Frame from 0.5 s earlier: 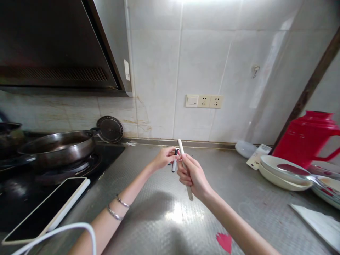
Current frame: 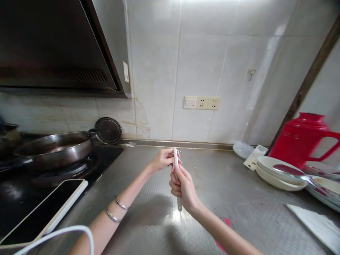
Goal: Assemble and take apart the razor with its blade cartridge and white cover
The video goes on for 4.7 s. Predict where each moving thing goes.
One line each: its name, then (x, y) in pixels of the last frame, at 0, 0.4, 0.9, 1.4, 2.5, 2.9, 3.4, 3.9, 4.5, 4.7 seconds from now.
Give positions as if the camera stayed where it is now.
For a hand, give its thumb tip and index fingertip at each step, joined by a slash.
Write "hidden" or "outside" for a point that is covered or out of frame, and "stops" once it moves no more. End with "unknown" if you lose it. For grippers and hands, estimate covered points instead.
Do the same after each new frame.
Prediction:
black and silver razor handle: (173, 164) (174, 165) (174, 165) (174, 165) (167, 165) (168, 167) (172, 171) stops
white toothbrush: (177, 179) (179, 183) (181, 187) (185, 177) (201, 148) (186, 154) (185, 155) (185, 155) (187, 153) (186, 157)
left hand: (179, 160)/(179, 157) (180, 160)/(180, 157) (180, 161)/(179, 160) (180, 161)/(178, 160) (173, 158)/(172, 159) (172, 160)/(171, 162) (176, 165)/(174, 165) stops
right hand: (176, 165)/(175, 173) (178, 167)/(177, 176) (180, 170)/(179, 179) (183, 166)/(181, 173) (194, 143)/(195, 149) (182, 153)/(185, 161) (180, 153)/(185, 161) (180, 154)/(184, 161) (182, 152)/(186, 160) (182, 156)/(186, 162)

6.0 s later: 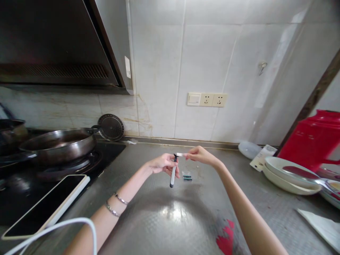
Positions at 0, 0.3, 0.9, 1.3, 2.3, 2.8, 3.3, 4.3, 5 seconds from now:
black and silver razor handle: (174, 171) (174, 170) (170, 163) (168, 157) (168, 158) (170, 162) (173, 168) (173, 168) (171, 165)
white toothbrush: (189, 156) (190, 155) (195, 146) (187, 166) (181, 194) stops
green and black blade cartridge: (187, 176) (187, 176) (187, 176) (187, 176) (187, 176) (187, 176) (187, 176) (188, 176) (184, 166)
left hand: (178, 165)/(178, 164) (178, 165)/(177, 164) (174, 157)/(173, 155) (171, 151)/(171, 149) (171, 151)/(171, 150) (175, 158)/(174, 156) (179, 164)/(177, 161) (179, 165)/(177, 162) (178, 161)/(176, 159)
right hand: (185, 155)/(188, 161) (186, 154)/(189, 161) (190, 145)/(190, 150) (182, 159)/(184, 165) (181, 182)/(181, 182) (190, 171)/(189, 172) (188, 176)/(186, 177) (188, 174)/(188, 178) (186, 166)/(185, 168)

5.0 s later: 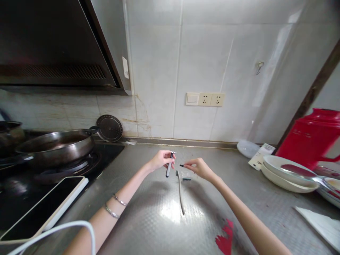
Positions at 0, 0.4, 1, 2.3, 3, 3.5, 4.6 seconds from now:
black and silver razor handle: (169, 165) (170, 161) (170, 163) (170, 161) (177, 164) (177, 165) (178, 167)
green and black blade cartridge: (183, 166) (179, 156) (178, 157) (182, 149) (178, 151) (178, 152) (178, 153)
left hand: (176, 161)/(175, 160) (176, 157)/(174, 156) (176, 159)/(175, 158) (179, 159)/(176, 155) (185, 162)/(180, 161) (185, 163)/(180, 166) (185, 162)/(180, 168)
right hand: (185, 166)/(184, 168) (183, 157)/(180, 159) (181, 157)/(179, 160) (187, 151)/(183, 149) (184, 154)/(180, 150) (184, 154)/(180, 151) (184, 155)/(180, 154)

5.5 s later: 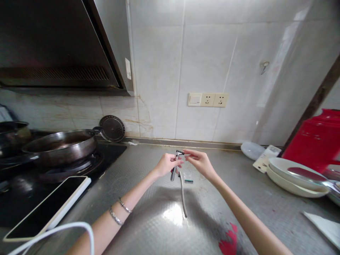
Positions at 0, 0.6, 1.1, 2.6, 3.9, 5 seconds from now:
black and silver razor handle: (175, 166) (173, 163) (173, 165) (175, 185) stops
green and black blade cartridge: (180, 152) (172, 149) (171, 148) (174, 171) stops
green and black blade cartridge: hidden hidden hidden (169, 164) (175, 160) (188, 175)
left hand: (184, 162)/(183, 162) (176, 154)/(180, 155) (176, 154)/(180, 157) (165, 163)/(165, 160) (173, 161)/(173, 160) (179, 163)/(179, 158)
right hand: (187, 157)/(183, 151) (180, 167)/(177, 167) (172, 172)/(174, 179) (192, 158)/(193, 164) (191, 159)/(189, 157) (194, 175)/(193, 176)

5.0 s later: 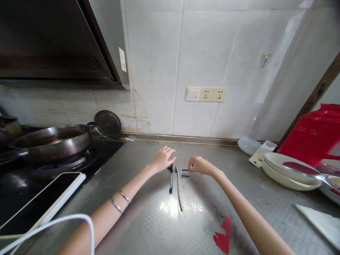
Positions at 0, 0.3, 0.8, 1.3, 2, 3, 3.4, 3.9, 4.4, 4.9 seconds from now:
black and silver razor handle: (171, 180) (171, 180) (171, 180) (171, 180) (170, 177) (227, 181) (228, 182) (232, 186) stops
white toothbrush: (178, 189) (178, 189) (178, 189) (178, 189) (178, 189) (179, 188) (179, 187) (209, 181) (224, 182) (250, 197)
green and black blade cartridge: (171, 167) (171, 167) (171, 167) (171, 167) (170, 168) (221, 169) stops
left hand: (176, 158)/(176, 153) (175, 158)/(176, 154) (175, 158)/(176, 154) (174, 153)/(175, 154) (159, 162)/(159, 165) (181, 192)/(177, 193) (178, 190)/(176, 192) (205, 183)/(202, 182) (217, 183)/(209, 185) (184, 179)/(181, 169)
right hand: (190, 171)/(189, 171) (190, 172)/(188, 172) (190, 170)/(188, 172) (177, 173)/(180, 178) (171, 182)/(172, 179) (230, 184)/(234, 190) (230, 183)/(234, 188) (208, 167)/(214, 175) (216, 169)/(219, 175) (237, 182)/(242, 188)

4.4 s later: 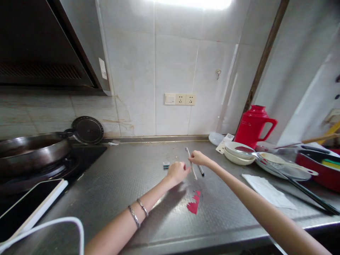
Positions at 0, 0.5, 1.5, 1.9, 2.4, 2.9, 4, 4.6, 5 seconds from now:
white toothbrush: (191, 164) (208, 171) stops
green and black blade cartridge: (166, 166) (166, 166) (166, 166) (166, 166) (167, 166) (183, 168) (211, 166) stops
clear plastic cartridge case with spare blade: (166, 166) (166, 166) (166, 166) (166, 166) (167, 166) (183, 169) (211, 167) stops
left hand: (189, 168)/(185, 171) (166, 170)/(163, 163) (165, 170)/(163, 164) (166, 171)/(164, 163) (168, 171)/(166, 163) (184, 176)/(181, 165) (143, 155)/(142, 157) (135, 158)/(134, 164) (138, 162)/(136, 167)
right hand: (190, 159)/(193, 163) (206, 167)/(209, 170) (200, 166)/(204, 168) (201, 168)/(204, 170) (200, 164)/(203, 166) (187, 178)/(183, 166) (216, 171)/(210, 164) (191, 155)/(197, 157) (172, 163)/(174, 168)

